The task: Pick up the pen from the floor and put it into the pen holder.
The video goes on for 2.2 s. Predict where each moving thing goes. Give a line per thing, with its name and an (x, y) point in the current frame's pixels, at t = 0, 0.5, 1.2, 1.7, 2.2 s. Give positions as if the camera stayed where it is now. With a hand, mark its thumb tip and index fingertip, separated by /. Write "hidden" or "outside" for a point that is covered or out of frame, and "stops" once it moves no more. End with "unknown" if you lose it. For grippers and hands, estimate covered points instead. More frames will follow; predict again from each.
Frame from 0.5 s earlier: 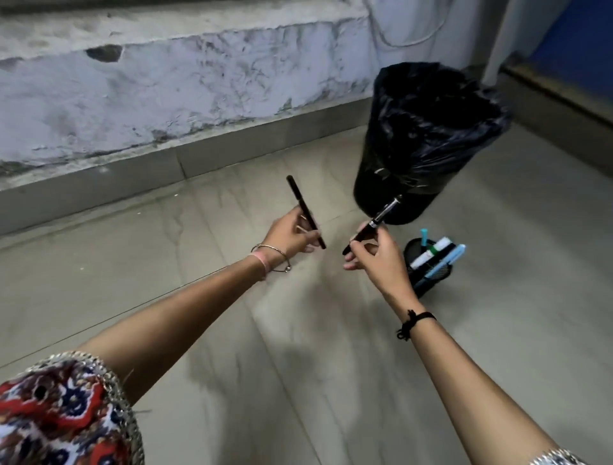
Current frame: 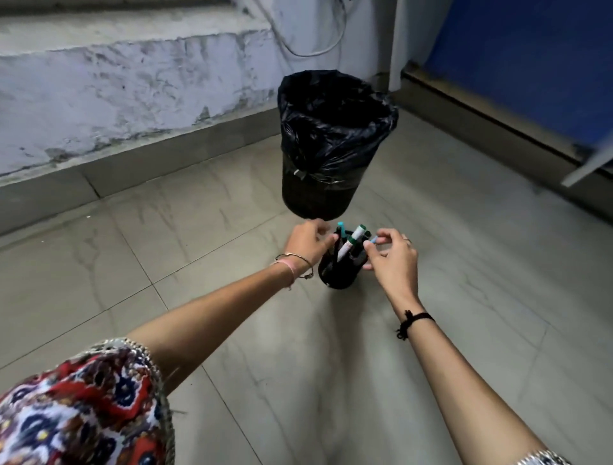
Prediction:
slim black pen: (281, 231) (338, 241) outside hidden outside
thick black marker pen: (359, 247) (353, 246) outside hidden outside
black mesh pen holder with pens: (342, 264) (339, 261) outside hidden outside
left hand: (335, 234)/(330, 230) (287, 262)/(290, 263) outside unknown
right hand: (371, 242)/(375, 235) (339, 273)/(346, 268) outside unknown

